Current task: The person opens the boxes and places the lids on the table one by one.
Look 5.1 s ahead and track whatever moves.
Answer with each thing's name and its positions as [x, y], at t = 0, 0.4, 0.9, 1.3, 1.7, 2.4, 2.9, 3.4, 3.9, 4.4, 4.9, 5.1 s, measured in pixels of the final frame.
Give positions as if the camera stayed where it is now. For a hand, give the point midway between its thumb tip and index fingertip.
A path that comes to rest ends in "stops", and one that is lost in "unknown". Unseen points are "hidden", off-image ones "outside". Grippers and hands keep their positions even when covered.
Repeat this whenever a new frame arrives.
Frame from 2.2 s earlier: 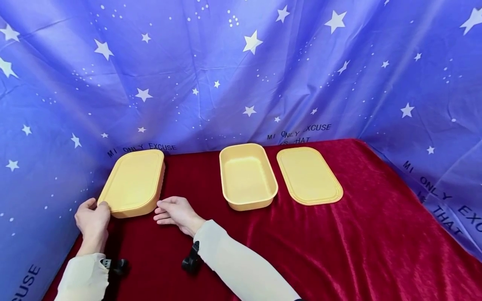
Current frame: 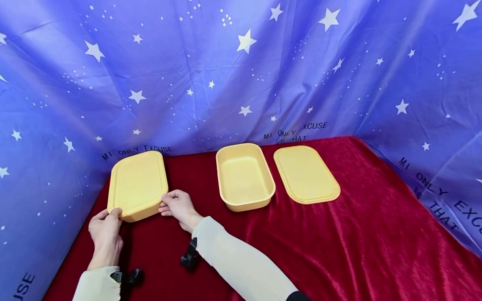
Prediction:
yellow plastic box: [142, 213] [142, 213] [143, 213] [143, 213] [142, 213] [142, 213] [142, 213] [142, 214] [142, 213] [155, 206] [168, 199] [168, 199]
right hand: [167, 198] [168, 199] [169, 199] [170, 195] [170, 196] [170, 196] [171, 196] [170, 193] [171, 192] [136, 209] [134, 214] [133, 214]

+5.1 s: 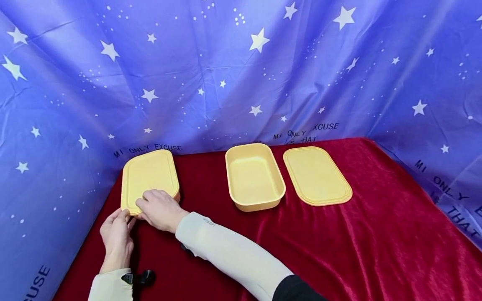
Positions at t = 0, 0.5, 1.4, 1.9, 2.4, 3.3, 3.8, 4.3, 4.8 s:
yellow plastic lid: [150, 180] [150, 180] [149, 179] [149, 179] [149, 178] [150, 175] [151, 171] [156, 166] [159, 161]
right hand: [144, 212] [143, 211] [143, 210] [146, 209] [139, 211] [141, 204] [144, 197] [152, 189] [162, 184]

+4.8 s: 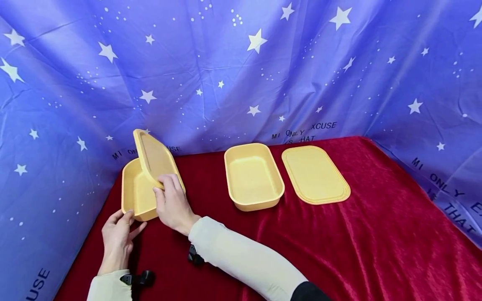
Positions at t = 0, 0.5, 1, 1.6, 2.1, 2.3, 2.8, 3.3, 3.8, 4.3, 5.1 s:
yellow plastic lid: [158, 161] [168, 157] [181, 162] [188, 171] [191, 175] [193, 177] [197, 180] [200, 183] [201, 184] stops
right hand: [161, 184] [177, 176] [191, 174] [203, 180] [205, 188] [207, 190] [214, 195] [219, 199] [220, 202] [219, 208] unknown

